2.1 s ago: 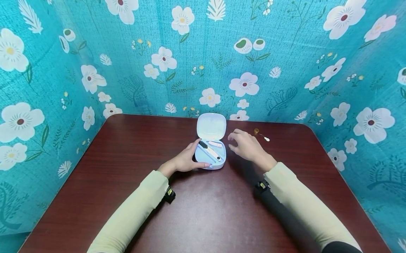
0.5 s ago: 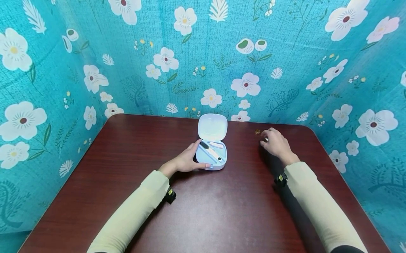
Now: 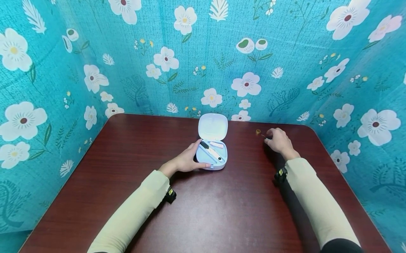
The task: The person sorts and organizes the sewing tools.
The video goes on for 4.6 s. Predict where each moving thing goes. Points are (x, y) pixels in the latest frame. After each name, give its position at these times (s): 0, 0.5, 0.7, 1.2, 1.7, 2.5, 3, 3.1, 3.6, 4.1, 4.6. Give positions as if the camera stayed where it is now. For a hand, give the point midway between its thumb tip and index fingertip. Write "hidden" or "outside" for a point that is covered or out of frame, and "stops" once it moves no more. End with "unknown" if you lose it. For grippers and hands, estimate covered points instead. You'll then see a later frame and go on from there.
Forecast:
white needle threader: hidden hidden hidden hidden (266, 142) (266, 145) (265, 146) (264, 146) (257, 145) (249, 146) (244, 146)
right hand: (270, 136) (270, 137) (270, 137) (270, 139) (268, 142) (268, 143) (266, 143) (265, 143) (258, 141) (251, 142) (245, 142)

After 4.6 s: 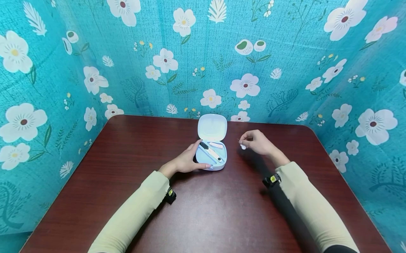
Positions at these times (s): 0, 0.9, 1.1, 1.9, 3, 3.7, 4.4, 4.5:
white needle threader: (243, 146) (228, 149) (226, 150) (223, 151) stops
right hand: (244, 142) (229, 145) (227, 146) (223, 149) (229, 147) (240, 141) (253, 130) (255, 130)

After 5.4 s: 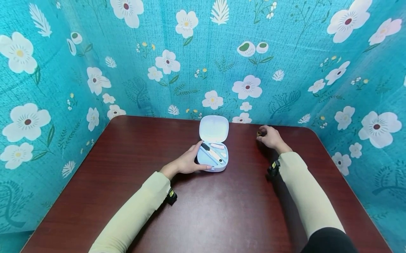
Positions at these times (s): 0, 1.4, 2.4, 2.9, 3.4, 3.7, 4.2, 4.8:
gold thimble ring: (259, 134) (254, 137) (240, 139) (235, 139) (231, 141) (228, 143) (223, 146) (212, 149)
right hand: (263, 133) (257, 136) (243, 137) (238, 139) (234, 141) (231, 143) (226, 146) (215, 151)

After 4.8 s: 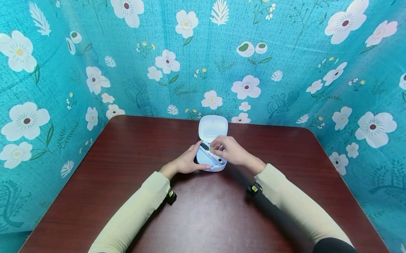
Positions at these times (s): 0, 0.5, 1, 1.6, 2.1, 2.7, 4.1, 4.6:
gold thimble ring: (211, 149) (206, 155) stops
left hand: (209, 152) (209, 153) (209, 152) (206, 147) (204, 140) (204, 132) (206, 132) (206, 135)
right hand: (215, 150) (208, 157) (206, 159) (219, 148) (229, 140) (231, 131) (229, 131) (231, 135)

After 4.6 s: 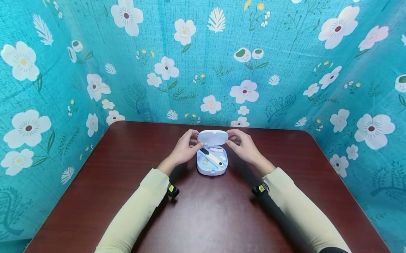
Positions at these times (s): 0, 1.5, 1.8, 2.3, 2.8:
left hand: (205, 139) (205, 153) (204, 154) (203, 155) (207, 158)
right hand: (230, 138) (229, 156) (229, 158) (229, 159) (225, 158)

